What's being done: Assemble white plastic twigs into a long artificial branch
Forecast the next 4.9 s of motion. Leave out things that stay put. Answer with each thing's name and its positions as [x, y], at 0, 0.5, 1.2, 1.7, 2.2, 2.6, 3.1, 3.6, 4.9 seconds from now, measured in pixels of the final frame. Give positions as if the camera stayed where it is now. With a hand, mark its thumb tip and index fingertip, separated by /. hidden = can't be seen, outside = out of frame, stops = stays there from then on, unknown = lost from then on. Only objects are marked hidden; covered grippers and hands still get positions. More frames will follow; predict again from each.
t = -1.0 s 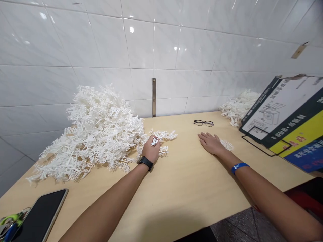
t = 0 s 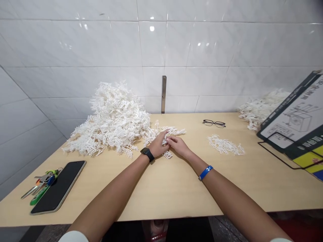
left hand: [169, 145]/[170, 130] [169, 142]/[166, 137] [166, 141]/[167, 144] [166, 141]/[165, 147] [166, 142]/[165, 149] [165, 140]/[164, 144] [165, 138]/[165, 141] [167, 140]/[165, 145] [161, 137]/[160, 139]
right hand: [167, 140]/[166, 143] [170, 138]/[170, 142] [165, 143]/[171, 148] [165, 143]/[170, 151] [166, 146]/[170, 152] [169, 143]/[174, 150] [193, 136]/[201, 141] [164, 146]/[168, 151] [164, 146]/[172, 151]

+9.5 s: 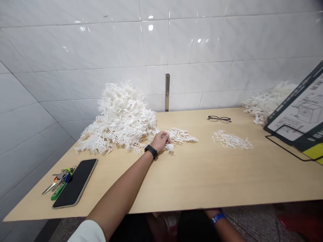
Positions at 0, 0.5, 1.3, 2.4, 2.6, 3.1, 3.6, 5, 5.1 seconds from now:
left hand: [170, 135]/[168, 137] [168, 134]/[168, 138] [172, 134]/[172, 138] [177, 137]/[176, 138] [177, 139]/[177, 140] [175, 135]/[173, 138] [177, 135]/[175, 137] [179, 144]/[177, 147] [180, 143]/[177, 147]

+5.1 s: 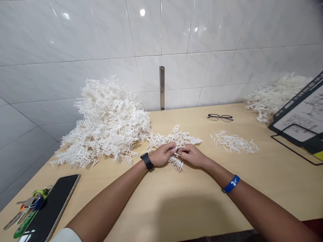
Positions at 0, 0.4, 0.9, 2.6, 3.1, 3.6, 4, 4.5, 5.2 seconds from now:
left hand: [177, 150]/[174, 154] [176, 144]/[174, 147] [176, 144]/[174, 147] [179, 148]/[175, 151] [176, 144]/[174, 147] [172, 143]/[176, 143] [173, 145]/[177, 140] [173, 147]/[176, 142] [173, 147]/[176, 143]
right hand: [178, 154]/[185, 158] [200, 136]/[206, 140] [183, 142]/[188, 147] [177, 153]/[185, 155] [195, 131]/[202, 140] [225, 123]/[217, 129] [181, 146]/[180, 150] [178, 161]/[187, 163] [178, 160]/[189, 162]

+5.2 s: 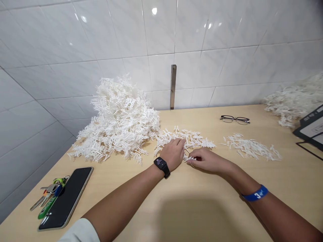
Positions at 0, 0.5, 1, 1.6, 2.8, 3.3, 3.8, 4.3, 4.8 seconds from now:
left hand: [183, 148]/[186, 144] [182, 145]/[184, 139] [186, 146]/[188, 146] [189, 148]/[188, 151] [192, 151]/[186, 158] [190, 147]/[184, 155] [187, 144]/[182, 152] [187, 142]/[184, 148] [192, 149]/[188, 153]
right hand: [188, 161]/[199, 164] [190, 159]/[195, 162] [190, 153]/[190, 155] [189, 150]/[189, 151] [189, 153]/[191, 161] [186, 151]/[192, 159] [186, 151]/[192, 158] [186, 149]/[191, 155] [189, 146]/[187, 147]

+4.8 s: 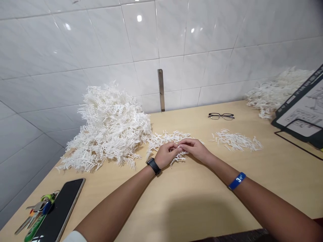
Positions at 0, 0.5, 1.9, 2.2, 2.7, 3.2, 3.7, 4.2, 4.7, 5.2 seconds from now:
left hand: [183, 149]/[180, 152] [181, 147]/[181, 152] [180, 149]/[180, 156] [179, 149]/[180, 156] [183, 151]/[179, 158] [182, 153]/[175, 160] [182, 153]/[176, 161] stops
right hand: [179, 145]/[179, 147] [180, 146]/[180, 147] [182, 164]/[180, 161] [182, 160]/[182, 162] [183, 146]/[188, 153] [186, 141]/[190, 148] [207, 129]/[217, 136] [181, 155]/[188, 157] [184, 147]/[191, 154] [210, 125]/[212, 132]

